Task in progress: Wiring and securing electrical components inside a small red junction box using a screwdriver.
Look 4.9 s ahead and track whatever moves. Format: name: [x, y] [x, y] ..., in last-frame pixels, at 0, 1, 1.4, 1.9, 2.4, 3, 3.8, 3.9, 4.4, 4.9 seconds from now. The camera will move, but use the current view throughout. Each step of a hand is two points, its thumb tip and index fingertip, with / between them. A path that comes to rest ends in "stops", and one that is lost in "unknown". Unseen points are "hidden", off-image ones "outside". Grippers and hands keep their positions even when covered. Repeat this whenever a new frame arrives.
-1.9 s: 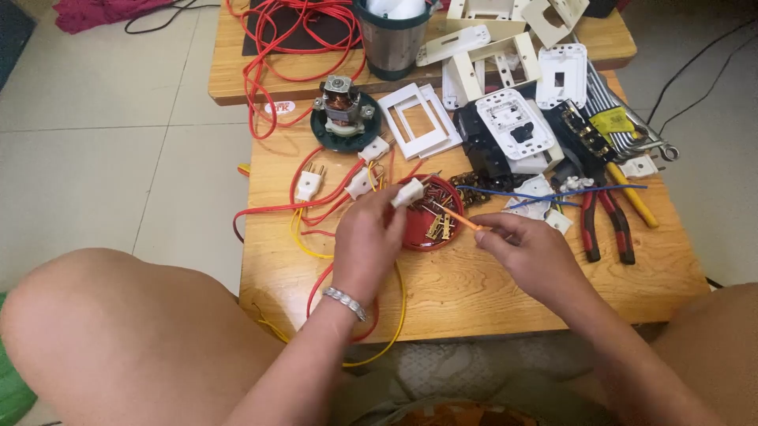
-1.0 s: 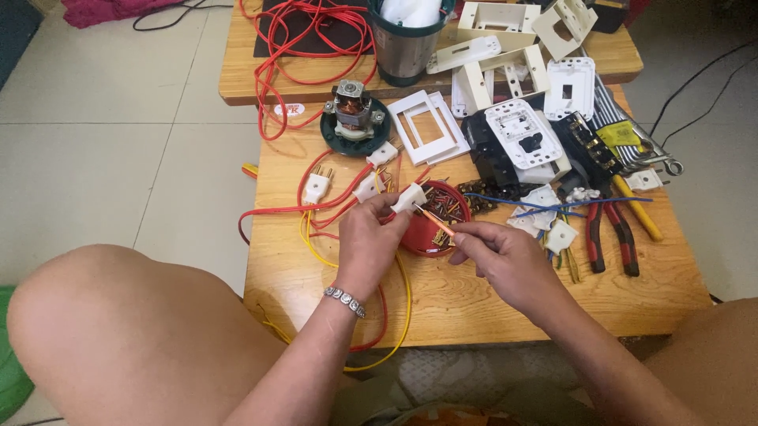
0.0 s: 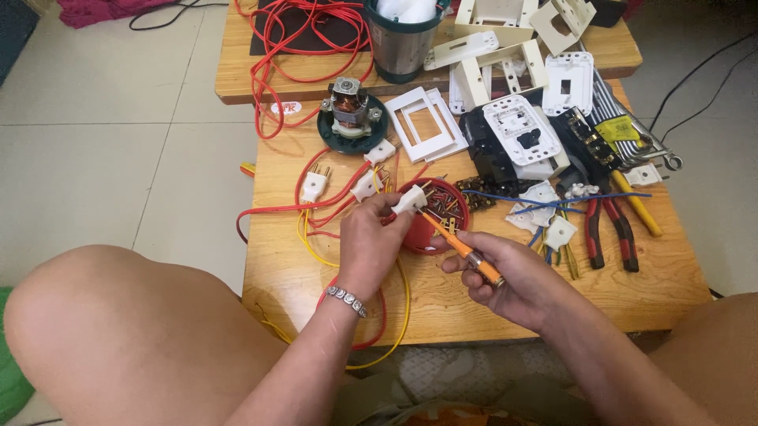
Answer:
orange screwdriver: [463, 250] [460, 249] [460, 247] [444, 232] [448, 230] [451, 233] [453, 235] [454, 237] [461, 230] [464, 226]
white plug body: [411, 201] [405, 198] [408, 201] [412, 204] [415, 206] [418, 210] [422, 214] [422, 215] [414, 210] [412, 208]
left hand: [410, 216]/[404, 200] [406, 214]/[400, 201] [407, 217]/[403, 202] [412, 219]/[407, 203] [411, 220]/[409, 205] [414, 224]/[414, 209] [413, 232]/[418, 212] [410, 231]/[418, 210] [411, 224]/[408, 206] [397, 210]/[404, 207]
right hand: [465, 232]/[446, 243] [460, 228]/[445, 242] [460, 228]/[443, 241] [454, 240]/[449, 232] [460, 249]/[454, 231] [464, 252]/[460, 235] [469, 255]/[463, 241] [468, 255]/[465, 241] [479, 252]/[473, 239] [481, 244]/[476, 234]

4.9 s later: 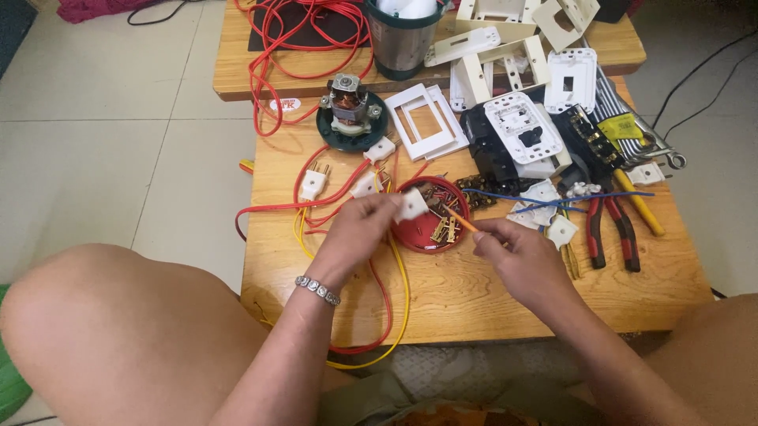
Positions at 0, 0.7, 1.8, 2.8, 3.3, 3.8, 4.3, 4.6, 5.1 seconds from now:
orange screwdriver: [464, 222] [467, 187] [503, 194] [581, 171] [499, 157] [410, 201] [421, 184] [447, 174] [454, 179]
white plug body: [411, 205] [430, 198] [396, 183] [389, 163] [364, 156] [342, 135] [376, 176] [411, 194] [426, 188]
white plug cover half: hidden hidden [472, 210] [543, 187] [470, 160] [456, 172] stops
red electrical cord: [390, 317] [393, 315] [390, 314] [369, 295] [368, 294] [369, 294] [372, 299] stops
left hand: [396, 207]/[403, 204] [428, 219]/[425, 186] [401, 194]/[393, 187] [388, 178]/[372, 178] [360, 174]/[356, 162] [327, 152]/[332, 136] [360, 182]/[363, 171] [397, 210]/[394, 188] [360, 185]/[340, 157]
right hand: [480, 241]/[475, 231] [455, 186]/[452, 199] [477, 216]/[486, 192] [560, 183]/[563, 174] [484, 170]/[486, 152] [400, 216]/[396, 207] [405, 201]/[400, 175] [435, 183]/[429, 155] [434, 192]/[438, 187]

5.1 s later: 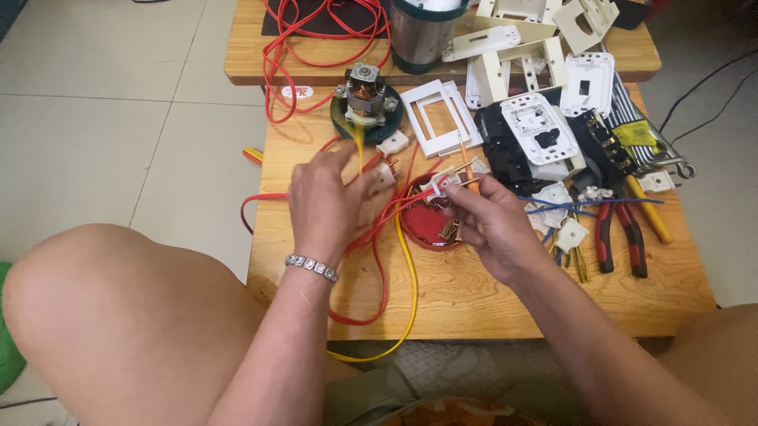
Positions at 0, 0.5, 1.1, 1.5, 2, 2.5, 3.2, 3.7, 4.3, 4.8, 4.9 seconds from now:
orange screwdriver: [470, 176] [467, 178] [433, 209] [448, 209] [434, 220] [431, 222] [406, 215] [425, 230] [444, 245] [473, 187] [474, 183]
white plug body: [442, 183] [439, 187] [415, 174] [432, 177] [415, 185] [415, 188] hidden hidden [396, 183] [436, 194] [448, 192]
red electrical cord: [385, 290] [393, 300] [382, 282] [422, 283] [390, 285] [412, 291] [438, 339] [443, 336] [384, 293] [383, 302] [407, 307]
left hand: [375, 176]/[356, 147] [433, 207]/[436, 177] [409, 195]/[401, 165] [428, 202]/[424, 170] [402, 160]/[430, 169] [399, 170]/[427, 174] [378, 188]/[400, 187] [387, 174]/[399, 180] [379, 158]/[409, 165] [421, 174]/[440, 181] [449, 185]/[458, 191]
right hand: [450, 188]/[453, 183] [450, 185]/[452, 187] [448, 229]/[432, 190] [462, 229]/[438, 188] [452, 234]/[424, 198] [445, 236]/[420, 201] [421, 245]/[392, 206] [427, 240]/[401, 201] [457, 257]/[441, 234] [461, 189]/[456, 193] [458, 182]/[452, 186]

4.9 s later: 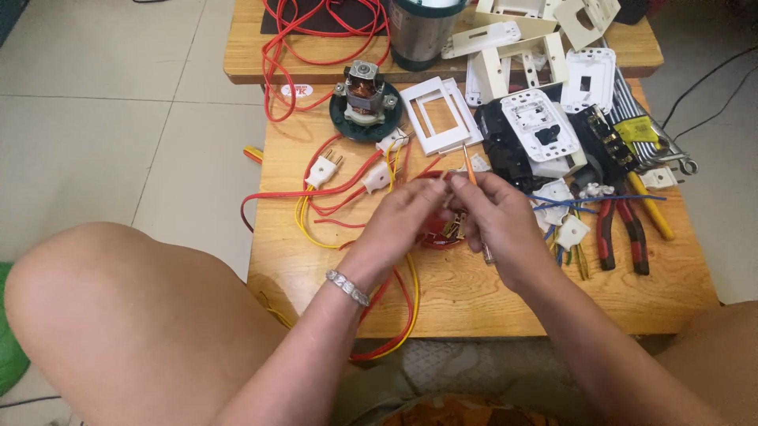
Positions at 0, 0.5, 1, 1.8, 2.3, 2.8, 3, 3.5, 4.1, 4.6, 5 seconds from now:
orange screwdriver: [473, 180] [476, 184] [482, 185] [484, 197] [530, 161] [456, 216] [455, 233] [451, 228] [453, 229] [454, 231] [462, 233]
white plug body: [447, 189] [432, 204] [438, 195] [445, 193] [483, 160] [467, 161] stops
red electrical cord: [406, 305] [407, 306] [386, 284] [406, 307] stops
left hand: [448, 182]/[457, 189] [456, 227]/[441, 191] [424, 167]/[439, 193] [425, 172]/[438, 188] [426, 205]/[426, 192] [419, 197]/[412, 196] [415, 188]/[412, 198] [419, 187]/[416, 200] [421, 190]/[422, 201] stops
right hand: [457, 180]/[451, 184] [451, 191]/[453, 183] [462, 181]/[454, 173] [454, 201]/[460, 189] [498, 163]/[511, 159] [458, 239]/[459, 203] [462, 250]/[458, 230] [467, 241]/[456, 226] [471, 235]/[455, 230] [468, 240]/[454, 229] [461, 250]/[453, 225]

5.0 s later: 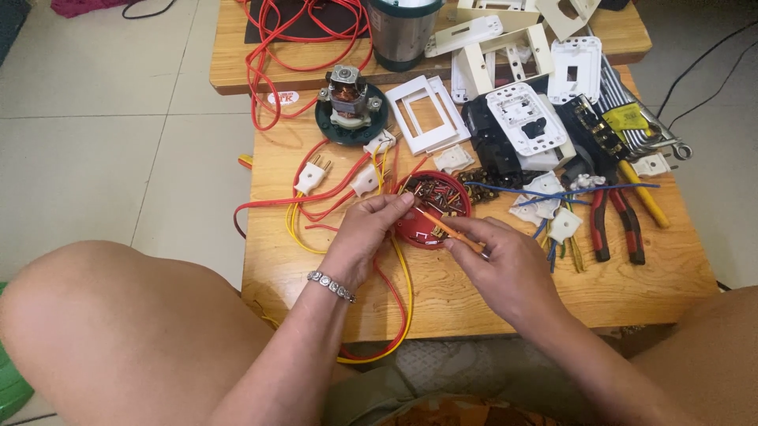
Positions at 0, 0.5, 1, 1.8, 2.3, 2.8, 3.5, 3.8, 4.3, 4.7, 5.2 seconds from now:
orange screwdriver: [451, 232] [449, 230] [456, 234] [441, 229] [456, 240] [461, 218] [425, 232] [434, 217] [436, 210] [452, 229] [446, 217]
left hand: [415, 193]/[415, 202] [413, 193]/[414, 204] [410, 192]/[407, 199] [412, 195]/[411, 200] [420, 195]/[417, 202] [413, 225]/[405, 222] [385, 189]/[389, 187] [397, 189]/[394, 184] [394, 185]/[397, 184] [398, 184]/[401, 182] [402, 188]/[405, 187]
right hand: [451, 248]/[443, 224] [453, 248]/[447, 224] [452, 250]/[461, 232] [459, 240]/[445, 250] [465, 231]/[452, 251] [477, 227]/[472, 244] [445, 247]/[436, 234] [458, 228]/[445, 219] [458, 219]/[442, 210] [460, 215]/[443, 220] [441, 238]/[440, 212]

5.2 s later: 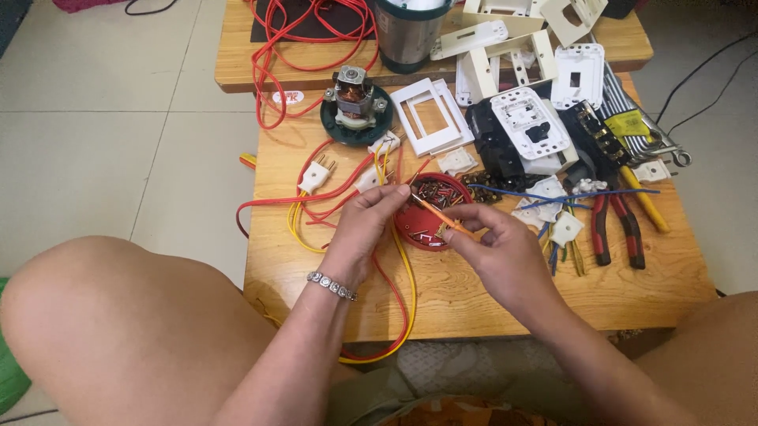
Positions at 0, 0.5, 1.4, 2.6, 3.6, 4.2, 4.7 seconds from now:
orange screwdriver: [449, 220] [442, 218] [442, 216] [450, 231] [444, 233] stops
red electrical cord: [403, 308] [403, 309] [402, 306] [385, 307] stops
white two-pin plug: [368, 179] [368, 179] [368, 179] [368, 179] [368, 179] [368, 179] [351, 164]
left hand: [406, 191]/[408, 189] [408, 186]/[409, 186] [411, 193]/[412, 190] [390, 189]/[387, 177] [372, 192]/[362, 196] [389, 206]/[366, 196] [350, 180]/[336, 174]
right hand: [444, 241]/[443, 215] [447, 234]/[448, 221] [458, 229]/[452, 235] [469, 243]/[466, 235] [459, 245]/[454, 239] [458, 251]/[452, 244] [461, 253]/[454, 244]

